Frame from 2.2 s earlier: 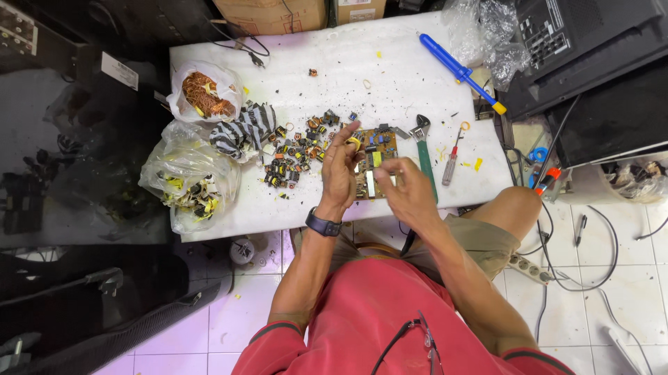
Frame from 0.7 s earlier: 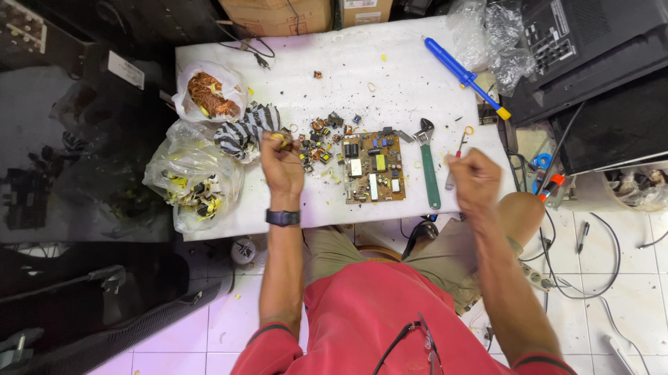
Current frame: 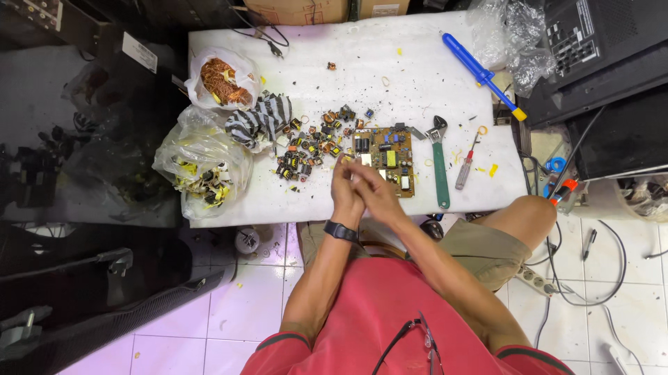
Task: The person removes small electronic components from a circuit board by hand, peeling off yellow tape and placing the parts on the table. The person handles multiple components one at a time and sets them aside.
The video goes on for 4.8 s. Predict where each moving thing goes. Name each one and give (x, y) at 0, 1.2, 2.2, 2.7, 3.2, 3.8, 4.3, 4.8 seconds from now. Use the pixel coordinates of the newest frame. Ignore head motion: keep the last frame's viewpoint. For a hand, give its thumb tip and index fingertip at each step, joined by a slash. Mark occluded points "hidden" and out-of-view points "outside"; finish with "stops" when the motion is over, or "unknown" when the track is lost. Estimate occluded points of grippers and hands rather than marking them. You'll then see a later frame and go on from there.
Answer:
small round coil bobbin with yellow tape: (345, 159) (316, 144) (322, 144) (380, 160) (399, 171) (408, 168) (395, 159) (401, 159)
left hand: (348, 163)/(344, 154) (317, 147)/(313, 134) (319, 151)/(317, 141) (374, 170)/(371, 157) (396, 176)/(395, 164) (404, 174)/(408, 163) (389, 165)/(388, 150) (387, 164)/(391, 162)
right hand: (360, 179)/(355, 165) (353, 149)/(347, 143) (411, 135)/(412, 126) (411, 165)/(416, 142) (411, 169)/(408, 168) (423, 162)/(422, 163) (442, 156)/(430, 135) (426, 163)/(432, 149)

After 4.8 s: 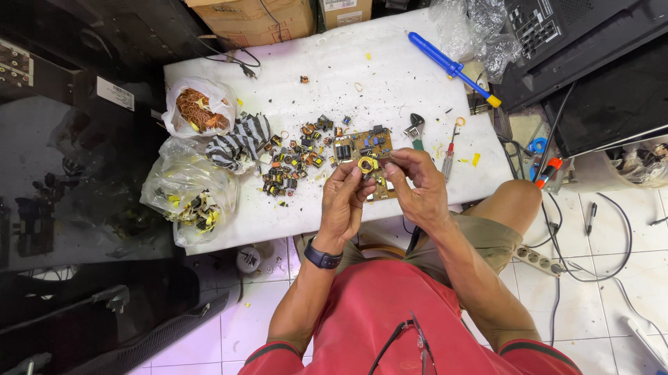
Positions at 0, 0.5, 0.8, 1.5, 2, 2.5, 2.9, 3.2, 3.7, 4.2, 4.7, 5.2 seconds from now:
small round coil bobbin with yellow tape: (367, 165) (369, 165) (368, 164) (374, 166) (370, 155) (376, 165) (384, 179) (380, 167) (377, 166) (378, 171) (374, 161) (378, 157)
left hand: (356, 171)/(361, 168) (362, 172)/(360, 168) (361, 170)/(359, 166) (374, 165)/(373, 152) (363, 153)/(361, 142) (372, 171)/(369, 160) (379, 180)/(382, 172) (373, 172)/(373, 164) (374, 172)/(372, 167) (376, 177)/(373, 169) (370, 160)/(354, 141) (378, 161)/(380, 137)
right hand: (389, 166)/(392, 152) (375, 176)/(379, 170) (376, 176)/(377, 172) (388, 181)/(386, 173) (382, 169)/(381, 162) (385, 168)/(382, 157) (393, 171)/(390, 164) (391, 158)/(389, 157) (386, 165)/(385, 161) (404, 162)/(397, 162) (410, 166)/(406, 166) (417, 179)/(411, 172)

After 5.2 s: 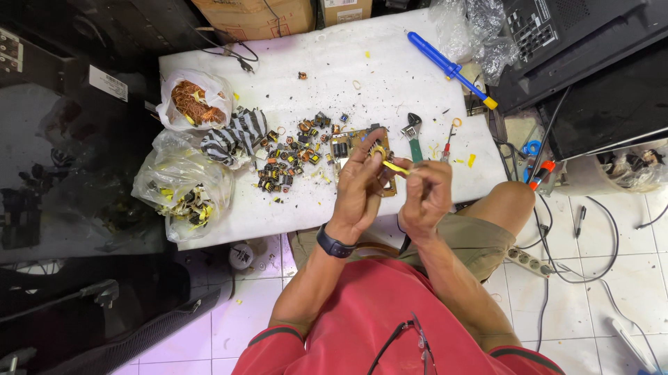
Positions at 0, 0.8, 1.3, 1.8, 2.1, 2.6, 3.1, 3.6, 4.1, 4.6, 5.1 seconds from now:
small round coil bobbin with yellow tape: (377, 153) (337, 140) (355, 157) (359, 157) (361, 160) (371, 161) (352, 158) (364, 160) (371, 171) (371, 178) (373, 160)
strip of yellow tape: (396, 168) (382, 186) (379, 79) stops
left hand: (378, 157)/(380, 133) (336, 141)/(333, 131) (355, 160)/(349, 152) (359, 163)/(353, 154) (362, 163)/(356, 155) (376, 166)/(369, 158) (356, 162)/(352, 153) (361, 166)/(368, 163) (358, 167)/(376, 171) (367, 174)/(385, 162) (369, 164)/(376, 169)
right hand: (416, 176)/(410, 169) (392, 182)/(395, 184) (393, 149)/(393, 136) (366, 164)/(370, 154) (373, 159)/(375, 157) (383, 162)/(382, 164) (391, 160)/(390, 159) (380, 166)/(372, 152) (382, 166)/(374, 158) (381, 168)/(372, 166) (382, 166)/(381, 155)

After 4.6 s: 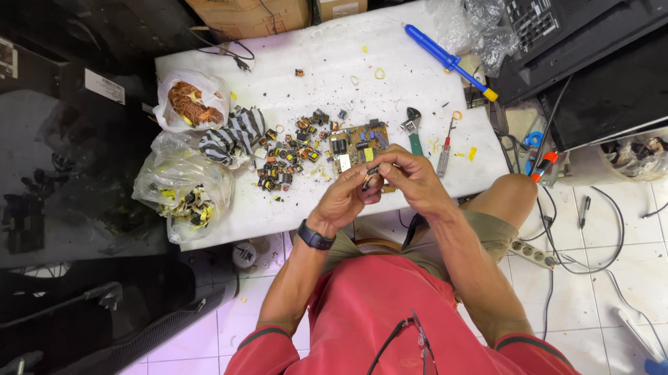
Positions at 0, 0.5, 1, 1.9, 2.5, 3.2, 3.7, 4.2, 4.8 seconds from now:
small round coil bobbin with yellow tape: (371, 175) (372, 157) (350, 149) (347, 158) (338, 147) (276, 121) (335, 139) (293, 124) (326, 136)
thin copper wire: hidden hidden (369, 165) (356, 169) (345, 175) hidden hidden hidden hidden
left hand: (366, 171)/(384, 159) (368, 161)/(375, 166) (343, 149)/(358, 155) (348, 155)/(358, 158) (335, 148)/(342, 148) (273, 122)/(279, 121) (336, 139)/(338, 138) (290, 128)/(299, 119) (322, 137)/(336, 129)
right hand: (380, 164)/(371, 163) (381, 163)/(380, 151) (384, 163)/(385, 161) (363, 171)/(360, 167) (352, 199)/(349, 195) (419, 230)/(418, 226) (358, 161)/(362, 151) (398, 205)/(405, 227) (430, 153)/(430, 149)

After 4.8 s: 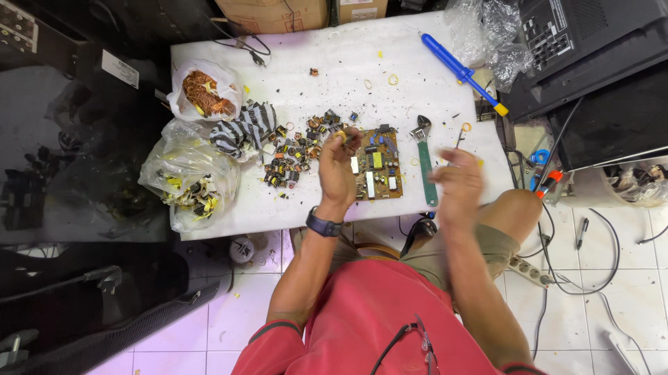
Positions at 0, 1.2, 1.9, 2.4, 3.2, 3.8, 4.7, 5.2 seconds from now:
small round coil bobbin with yellow tape: (341, 136) (295, 123) (339, 136) (327, 137) (355, 155) (362, 178) (364, 173) (348, 147)
thin copper wire: hidden hidden hidden hidden (383, 166) (385, 183) (404, 149) (374, 166)
left hand: (337, 138)/(352, 131) (293, 125)/(300, 117) (337, 139)/(346, 134) (333, 141)/(334, 143) (357, 158)/(365, 159) (370, 190)/(369, 185) (369, 177)/(366, 174) (346, 146)/(355, 138)
right hand: (443, 161)/(443, 157) (416, 221)/(418, 241) (407, 144)/(396, 141) (350, 158)/(355, 179) (420, 156)/(408, 168) (413, 158)/(413, 173) (419, 146)/(419, 155) (397, 174)/(403, 196)

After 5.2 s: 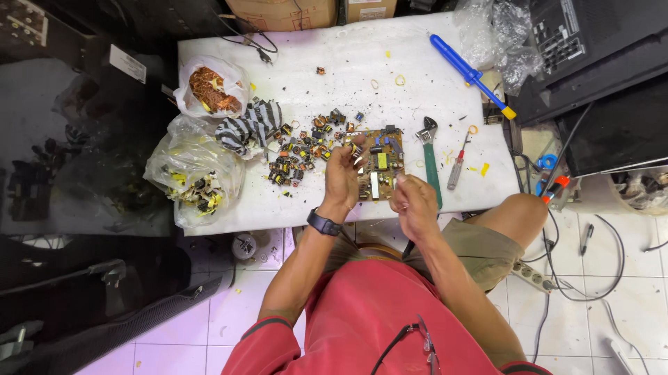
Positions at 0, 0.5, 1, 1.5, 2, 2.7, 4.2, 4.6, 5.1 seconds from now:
small round coil bobbin with yellow tape: (352, 149) (273, 115) (330, 139) (340, 149) (346, 149) (351, 155) (365, 160) (373, 155) (379, 159)
thin copper wire: (378, 169) (296, 146) hidden hidden hidden hidden hidden hidden hidden
left hand: (351, 147)/(359, 140) (272, 116)/(280, 109) (324, 144)/(334, 136) (343, 152)/(346, 148) (348, 152)/(348, 151) (348, 155)/(356, 161) (365, 162)/(370, 166) (373, 158)/(375, 159) (373, 163)/(379, 162)
right hand: (401, 177)/(406, 199) (444, 219)/(446, 237) (368, 154)/(359, 151) (351, 147)/(348, 148) (361, 153)/(359, 154) (365, 153)/(359, 148) (384, 163)/(381, 162) (388, 161)/(383, 165) (396, 157)/(390, 158)

